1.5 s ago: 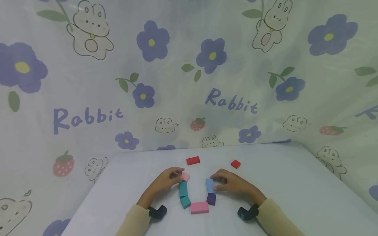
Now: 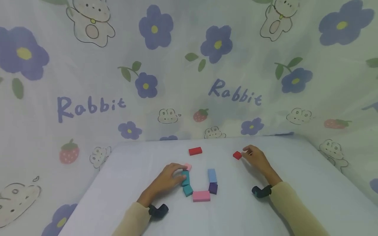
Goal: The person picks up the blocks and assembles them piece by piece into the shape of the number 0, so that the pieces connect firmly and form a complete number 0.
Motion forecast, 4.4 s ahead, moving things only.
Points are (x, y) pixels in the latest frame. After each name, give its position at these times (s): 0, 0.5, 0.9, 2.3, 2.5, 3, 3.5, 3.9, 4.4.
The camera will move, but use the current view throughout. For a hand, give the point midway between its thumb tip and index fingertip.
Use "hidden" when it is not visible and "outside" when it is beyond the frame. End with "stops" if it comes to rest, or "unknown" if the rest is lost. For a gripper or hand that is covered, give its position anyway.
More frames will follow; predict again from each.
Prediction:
small red square block: (237, 155) (237, 155) (234, 154) (207, 165) stops
right hand: (237, 153) (233, 157) (230, 156) (202, 166) (203, 167) (202, 168) (202, 168) (202, 167) (200, 160)

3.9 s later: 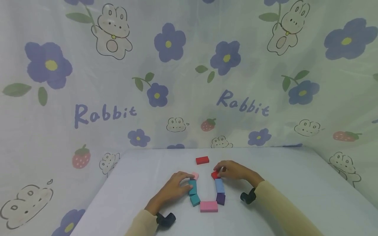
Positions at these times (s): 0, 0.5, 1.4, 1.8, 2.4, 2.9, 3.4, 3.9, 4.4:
long red rectangular block: (203, 160) (203, 160) (202, 160) (201, 161) (201, 161) (202, 168) (204, 171) stops
right hand: (210, 176) (208, 168) (193, 162) (194, 163) (194, 164) (195, 171) (196, 174) stops

